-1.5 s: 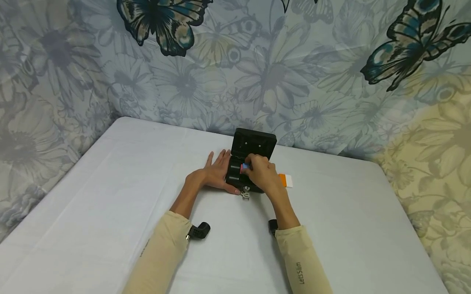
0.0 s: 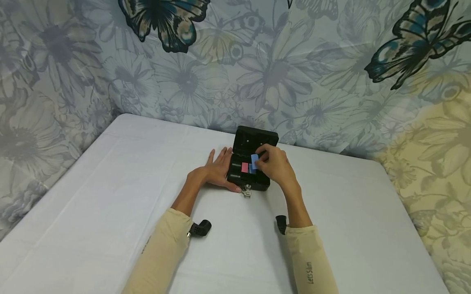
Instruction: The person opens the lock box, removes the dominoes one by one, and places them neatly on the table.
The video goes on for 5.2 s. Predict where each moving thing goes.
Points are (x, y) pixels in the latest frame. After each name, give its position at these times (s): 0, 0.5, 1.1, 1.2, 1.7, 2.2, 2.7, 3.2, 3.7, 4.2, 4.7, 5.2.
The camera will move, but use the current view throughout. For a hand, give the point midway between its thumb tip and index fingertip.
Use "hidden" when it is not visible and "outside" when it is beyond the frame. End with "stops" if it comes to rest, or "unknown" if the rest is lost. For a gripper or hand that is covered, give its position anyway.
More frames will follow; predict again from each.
light blue domino: (255, 162) (265, 159) (295, 170) (298, 173) (298, 181) stops
right hand: (263, 158) (273, 157) (302, 166) (306, 170) (308, 179) (305, 178) (303, 178) (300, 181) (300, 181) (300, 181) (298, 174) (279, 160)

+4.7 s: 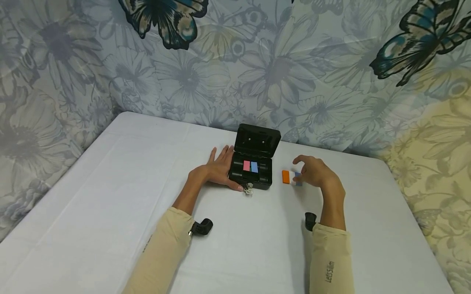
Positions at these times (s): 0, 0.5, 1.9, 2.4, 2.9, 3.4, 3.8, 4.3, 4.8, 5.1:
light blue domino: (255, 167) (255, 167) (253, 165) (254, 165) (253, 165) (253, 164) (253, 164) (254, 162) (260, 160) (266, 157)
right hand: (300, 173) (281, 159) (261, 168) (261, 168) (261, 168) (260, 170) (259, 165) (259, 160) (267, 156) (273, 154)

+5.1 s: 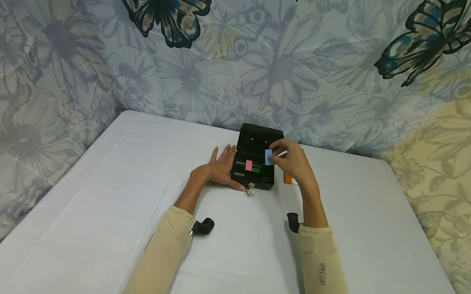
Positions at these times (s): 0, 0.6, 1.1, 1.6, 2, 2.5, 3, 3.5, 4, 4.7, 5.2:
light blue domino: (269, 157) (290, 156) (312, 171) (310, 179) stops
right hand: (276, 154) (297, 153) (320, 165) (320, 175) (317, 179) (317, 179) (317, 176) (307, 165) (292, 161) (259, 161) (255, 165)

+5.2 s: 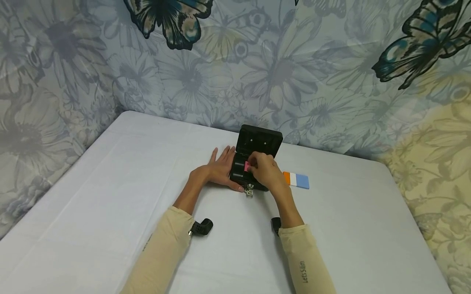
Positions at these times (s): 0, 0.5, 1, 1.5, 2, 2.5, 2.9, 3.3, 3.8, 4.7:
pink domino: (247, 166) (248, 166) (248, 166) (248, 166) (248, 165) (251, 163) (256, 161) (266, 161) (305, 166) (314, 182)
right hand: (254, 166) (255, 165) (256, 164) (256, 163) (256, 163) (259, 161) (265, 159) (276, 159) (313, 164) (325, 180)

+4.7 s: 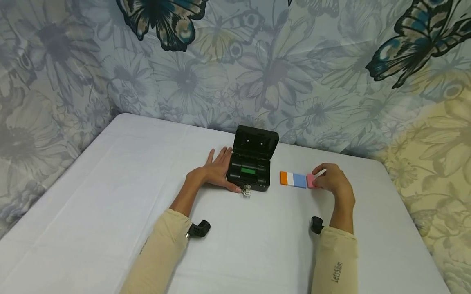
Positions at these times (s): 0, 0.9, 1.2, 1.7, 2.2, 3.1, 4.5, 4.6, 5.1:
right hand: (321, 179) (318, 181) (319, 181) (318, 181) (318, 181) (310, 167) (254, 166) (253, 167) (252, 170)

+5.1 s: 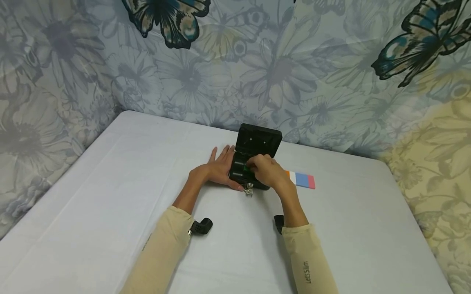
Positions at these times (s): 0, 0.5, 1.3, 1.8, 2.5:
green domino: (249, 168) (249, 168) (254, 165) (274, 162) (319, 173)
right hand: (255, 169) (254, 167) (260, 160) (280, 157) (327, 169)

